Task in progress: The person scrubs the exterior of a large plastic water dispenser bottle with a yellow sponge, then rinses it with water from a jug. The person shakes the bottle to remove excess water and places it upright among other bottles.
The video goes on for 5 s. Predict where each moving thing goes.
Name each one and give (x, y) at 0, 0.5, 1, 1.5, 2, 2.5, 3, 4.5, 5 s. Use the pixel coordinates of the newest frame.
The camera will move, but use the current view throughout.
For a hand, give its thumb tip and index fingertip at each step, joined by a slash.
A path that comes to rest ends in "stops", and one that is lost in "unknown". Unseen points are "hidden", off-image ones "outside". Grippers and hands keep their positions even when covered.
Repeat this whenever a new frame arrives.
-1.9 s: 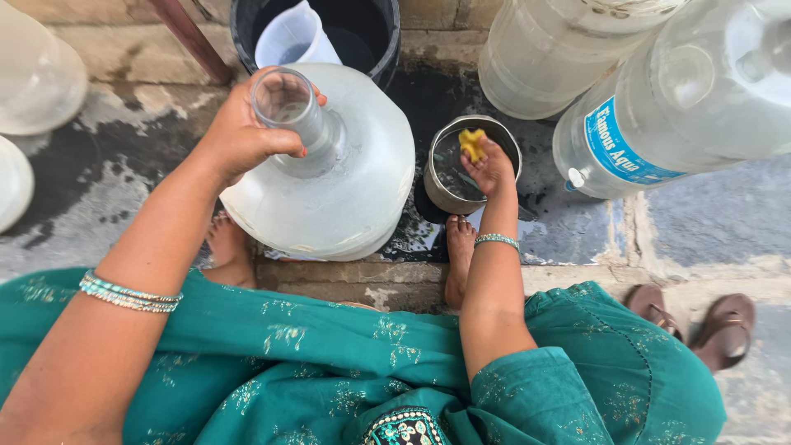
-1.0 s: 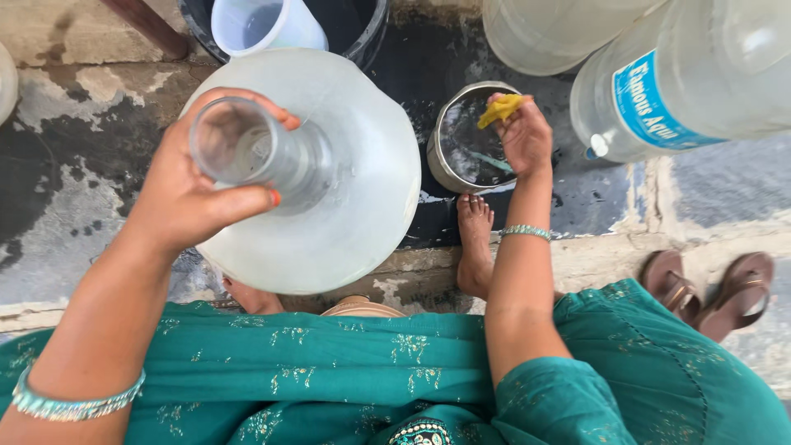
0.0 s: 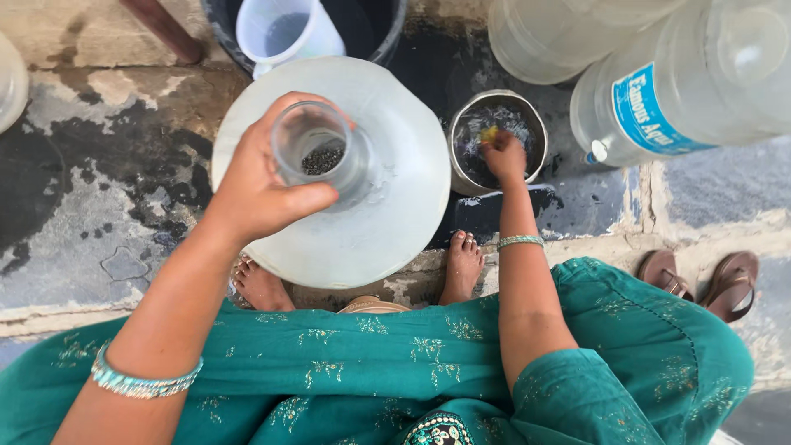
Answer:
large clear plastic water bottle: (334, 176) (340, 190) (330, 232) (292, 257) (239, 240) (227, 221) (228, 202) (237, 184) (231, 178)
yellow sponge: (491, 135) (510, 96) (485, 102) (335, 215) (334, 132) (307, 146) (318, 149) (329, 150) (395, 162)
left hand: (328, 192)/(337, 122) (330, 195)/(339, 132) (337, 213)/(336, 139) (291, 172)/(265, 156) (141, 138)/(127, 137) (116, 126)/(102, 122) (120, 145)/(87, 136) (86, 149)/(50, 142) (66, 151)/(28, 147)
right hand: (484, 136)/(488, 134) (530, 106)/(524, 91) (534, 97)/(506, 83) (318, 296)/(322, 237) (357, 187)/(349, 127) (321, 223)/(318, 155) (334, 218)/(335, 140) (346, 192)/(344, 146) (409, 170)/(401, 158)

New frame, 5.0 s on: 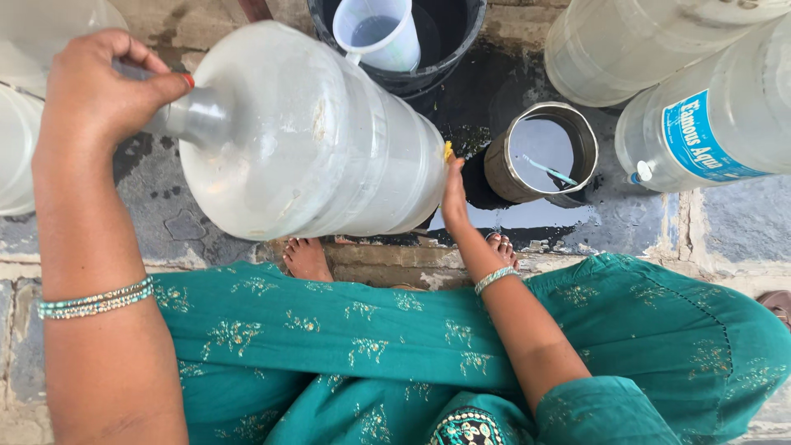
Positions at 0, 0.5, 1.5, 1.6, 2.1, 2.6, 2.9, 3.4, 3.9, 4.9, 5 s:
large clear plastic water bottle: (309, 136) (309, 135) (317, 147) (315, 151) (315, 156) (308, 161) (299, 166) (301, 175) (300, 157) (312, 149) (313, 147)
yellow sponge: (447, 152) (339, 169) (430, 149) (384, 138) (444, 146) (304, 220) (394, 127) (302, 79) (232, 193) (370, 121) (419, 144)
left hand: (183, 88)/(153, 80) (191, 84)/(160, 79) (203, 82)/(158, 73) (193, 81)/(162, 77) (210, 89)/(188, 81) (220, 83)/(195, 82) (240, 95)/(208, 75) (243, 79)/(217, 76) (231, 74)/(207, 74) (211, 76)/(188, 72) (202, 73)/(176, 66)
right hand: (461, 160)/(452, 150) (342, 241)/(351, 171) (422, 175)/(441, 148) (366, 206)/(387, 146) (454, 154)/(450, 141) (313, 311)/(294, 245) (382, 209)/(404, 135) (302, 126)/(293, 89) (238, 297)/(218, 209) (368, 185)/(377, 130) (423, 183)/(426, 144)

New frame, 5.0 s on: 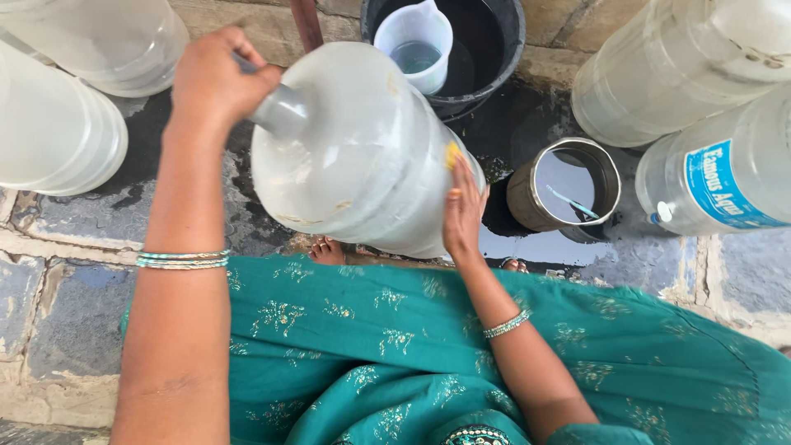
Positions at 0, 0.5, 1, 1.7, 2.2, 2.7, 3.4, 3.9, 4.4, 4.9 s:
yellow sponge: (452, 156) (381, 177) (429, 176) (477, 175) (444, 171) (574, 184) (418, 141) (486, 182) (452, 169) (396, 147)
left hand: (275, 73)/(253, 65) (252, 79)/(231, 70) (251, 84)/(229, 78) (254, 80)/(228, 77) (255, 72)/(230, 66) (255, 79)/(230, 77) (262, 72)/(237, 73) (253, 73)/(230, 75) (252, 60)/(215, 76) (260, 74)/(222, 88)
right hand: (454, 190)/(457, 157) (381, 252)/(383, 194) (484, 200)/(477, 195) (474, 182)/(475, 173) (444, 186)/(446, 176) (567, 191)/(578, 180) (412, 175)/(424, 157) (481, 192)/(481, 181) (517, 183)/(476, 186) (403, 220)/(400, 163)

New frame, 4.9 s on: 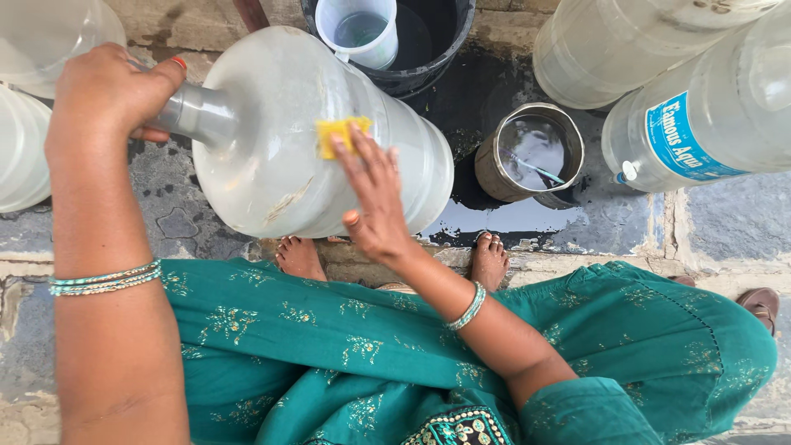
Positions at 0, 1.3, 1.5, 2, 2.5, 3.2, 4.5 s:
yellow sponge: (342, 136) (346, 151) (421, 160) (354, 164) (357, 192) (254, 196) (344, 208)
left hand: (179, 67)/(142, 87) (165, 58)/(146, 71) (188, 64)/(164, 40) (211, 70)/(211, 52) (230, 72)/(219, 67) (241, 70)/(230, 69) (228, 57)/(224, 53)
right hand: (356, 215)/(350, 153) (345, 235)/(353, 165) (396, 194)/(421, 160) (351, 245)/(352, 173) (335, 270)/(337, 201) (272, 285)/(255, 211) (347, 272)/(334, 230)

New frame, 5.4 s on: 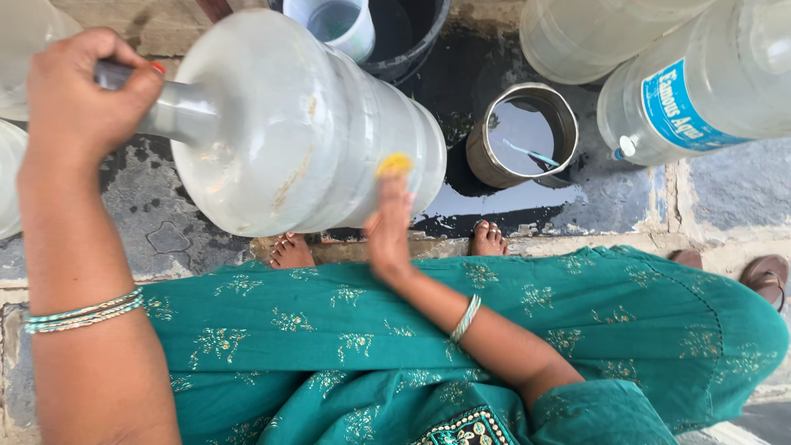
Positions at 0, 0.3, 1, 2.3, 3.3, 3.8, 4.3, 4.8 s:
large clear plastic water bottle: (299, 126) (290, 130) (291, 134) (287, 134) (288, 126) (283, 130) (287, 134) (294, 139)
yellow sponge: (394, 167) (386, 162) (363, 148) (509, 145) (363, 111) (353, 103) (440, 168) (444, 149)
left hand: (150, 75)/(141, 75) (146, 78)/(130, 77) (132, 82)/(116, 94) (113, 82)/(104, 88) (118, 59)/(104, 78) (125, 64)/(113, 80) (129, 64)/(116, 78) (156, 72)/(113, 88)
right hand: (379, 209)/(388, 173) (465, 162)/(435, 166) (361, 222)/(366, 163) (508, 142)/(514, 141) (352, 160)/(365, 112) (367, 165)/(358, 106) (469, 158)/(439, 166) (474, 139)/(430, 142)

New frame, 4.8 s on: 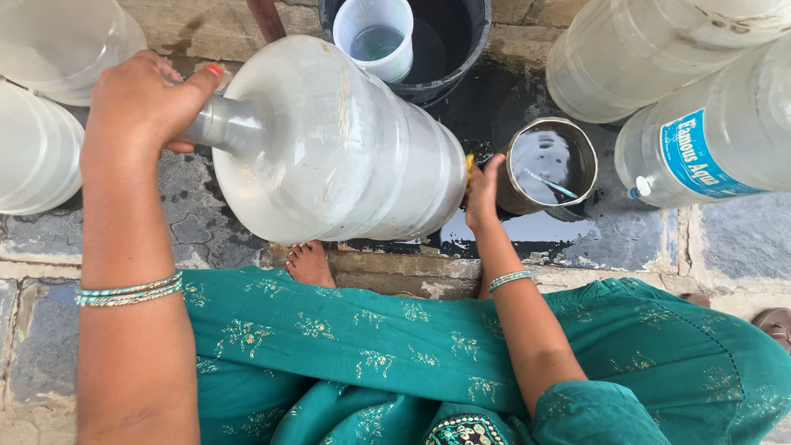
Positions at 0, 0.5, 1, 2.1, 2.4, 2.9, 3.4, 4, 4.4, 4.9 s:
large clear plastic water bottle: (331, 143) (331, 139) (322, 146) (318, 151) (323, 169) (333, 165) (322, 138) (323, 145) (312, 162) (309, 161)
yellow sponge: (470, 164) (417, 144) (342, 164) (311, 181) (355, 68) (262, 184) (449, 168) (426, 153) (405, 140) (446, 172)
left hand: (213, 71)/(171, 83) (214, 73)/(178, 74) (204, 55)/(163, 44) (243, 55)/(235, 55) (279, 80)/(264, 67) (264, 72)/(249, 73) (210, 74)/(188, 68) (204, 78)/(186, 72) (191, 99)/(156, 111) (183, 93)/(156, 111)
right hand: (501, 157)/(456, 157) (405, 186)/(421, 148) (353, 241)/(346, 175) (310, 259)/(298, 192) (345, 118)/(349, 79) (236, 285)/(231, 194) (428, 190)/(454, 165) (490, 192)/(446, 196) (422, 159)/(399, 127) (456, 167)/(441, 167)

